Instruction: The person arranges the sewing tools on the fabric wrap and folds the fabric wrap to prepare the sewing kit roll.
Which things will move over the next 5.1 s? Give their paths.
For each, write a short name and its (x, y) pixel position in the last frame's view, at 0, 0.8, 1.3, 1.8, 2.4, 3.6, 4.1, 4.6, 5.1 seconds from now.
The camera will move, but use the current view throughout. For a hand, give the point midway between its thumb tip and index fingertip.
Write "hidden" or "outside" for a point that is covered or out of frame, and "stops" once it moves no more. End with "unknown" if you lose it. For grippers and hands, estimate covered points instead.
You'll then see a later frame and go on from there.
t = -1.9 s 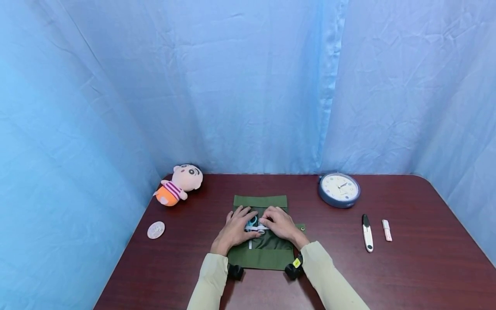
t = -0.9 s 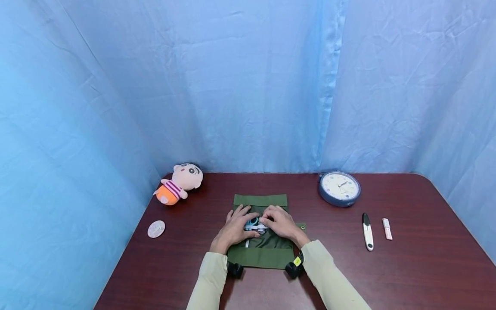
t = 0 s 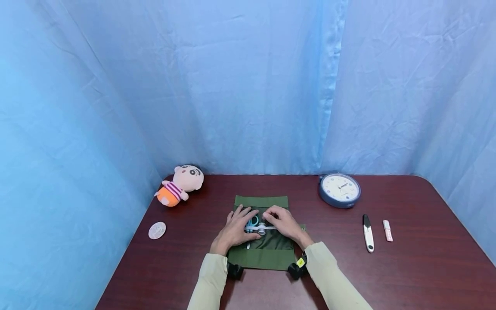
left hand: (263, 222) (257, 218) (249, 226) (244, 230) (243, 230) unknown
right hand: (267, 216) (285, 208) (306, 211) (325, 219) (350, 229) (374, 242) (369, 247) stops

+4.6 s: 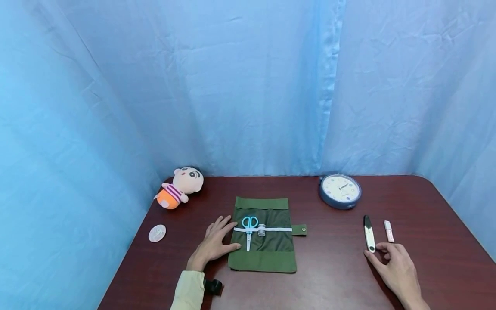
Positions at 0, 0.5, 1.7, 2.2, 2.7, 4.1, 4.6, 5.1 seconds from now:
black and white thread snips: (369, 234) (368, 233) (367, 233) (370, 234) (374, 235) (367, 223) (347, 215) (333, 211)
right hand: (373, 249) (374, 249) (385, 243) (388, 241) (395, 237) (387, 214) (366, 204) (351, 200)

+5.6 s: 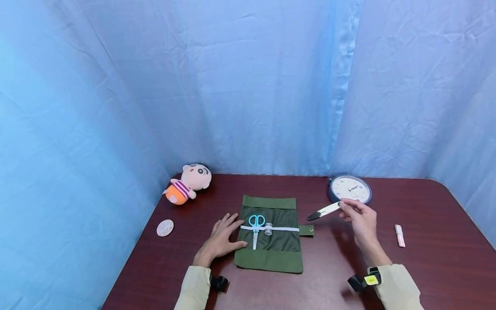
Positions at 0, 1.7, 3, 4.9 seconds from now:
black and white thread snips: (325, 211) (291, 214) (280, 219) (277, 231)
right hand: (342, 199) (305, 201) (284, 201) (282, 209)

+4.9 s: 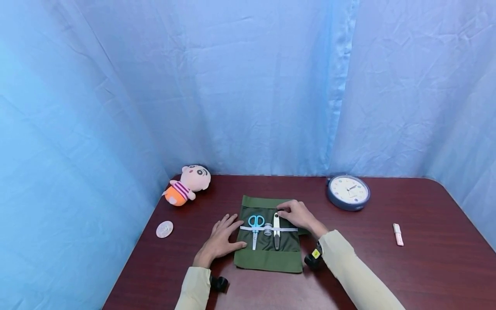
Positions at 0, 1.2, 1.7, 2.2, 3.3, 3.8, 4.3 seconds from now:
right hand: (281, 209) (326, 204) (352, 207) (385, 210) (400, 222) stops

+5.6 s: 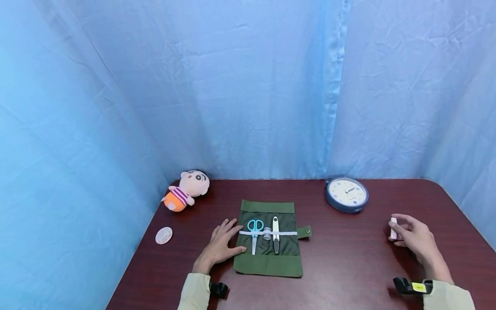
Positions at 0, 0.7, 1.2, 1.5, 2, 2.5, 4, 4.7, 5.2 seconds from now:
small pink and white tube: (394, 228) (380, 220) (354, 213) (335, 212) (312, 210) (297, 213) (290, 218) stops
right hand: (392, 218) (381, 214) (354, 208) (337, 206) (315, 205) (300, 209) (293, 214) stops

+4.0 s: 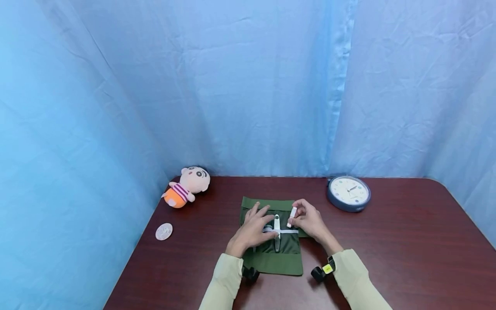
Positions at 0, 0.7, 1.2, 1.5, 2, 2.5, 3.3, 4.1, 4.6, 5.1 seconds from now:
left hand: (281, 224) (288, 230) (287, 230) (287, 231) (286, 231) (286, 231) (287, 231) (273, 218) (248, 222) unknown

